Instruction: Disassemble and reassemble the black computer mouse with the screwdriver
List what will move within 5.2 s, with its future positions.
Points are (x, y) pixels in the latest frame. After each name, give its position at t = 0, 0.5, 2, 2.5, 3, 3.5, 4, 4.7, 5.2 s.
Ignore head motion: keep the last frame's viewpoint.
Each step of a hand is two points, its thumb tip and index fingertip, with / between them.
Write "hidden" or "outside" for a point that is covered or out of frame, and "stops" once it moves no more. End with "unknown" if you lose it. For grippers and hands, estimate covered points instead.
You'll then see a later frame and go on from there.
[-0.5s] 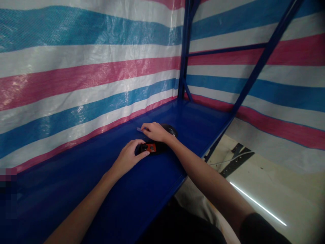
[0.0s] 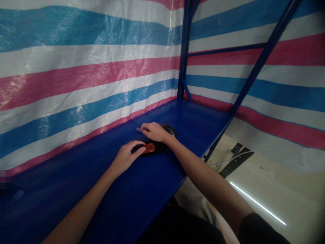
black mouse top shell: (169, 131) (169, 131) (169, 131) (169, 131) (169, 131) (162, 128) (159, 125) (145, 145) (143, 147)
left hand: (144, 147)/(145, 144) (145, 146)/(148, 144) (143, 149)/(144, 145) (142, 148)/(141, 143) (142, 148)/(142, 143) (138, 147)/(138, 140) (136, 144)/(137, 138) (134, 142)/(135, 137) (148, 153)/(146, 138)
right hand: (143, 130)/(140, 131) (143, 131)/(140, 132) (144, 133)/(140, 134) (145, 149)/(144, 149) (145, 150)/(143, 150) (158, 129)/(159, 124) (160, 130)/(159, 121) (153, 151)/(144, 140) (150, 153)/(144, 142)

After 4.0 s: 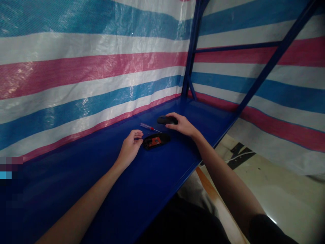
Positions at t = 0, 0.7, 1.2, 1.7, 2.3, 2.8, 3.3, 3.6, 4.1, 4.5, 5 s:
black mouse top shell: (167, 120) (156, 139) (153, 141) (154, 141) (152, 141) (153, 141) (154, 142) (153, 142) (153, 142) (157, 138) (156, 137)
left hand: (141, 139)/(142, 133) (140, 137)/(141, 132) (153, 148)/(151, 134) (154, 148)/(151, 134) (153, 148)/(151, 134) (154, 149)/(151, 134) (155, 150)/(152, 135) (155, 150)/(151, 134) (156, 149)/(152, 135) (154, 150)/(150, 136) (152, 153)/(150, 137)
right hand: (166, 126)/(165, 118) (158, 146)/(150, 135) (156, 148)/(150, 137) (156, 149)/(150, 136) (154, 151)/(150, 137) (155, 149)/(150, 138) (157, 148)/(152, 138) (154, 150)/(150, 138) (153, 152)/(148, 138) (165, 149)/(156, 135) (169, 148)/(159, 135)

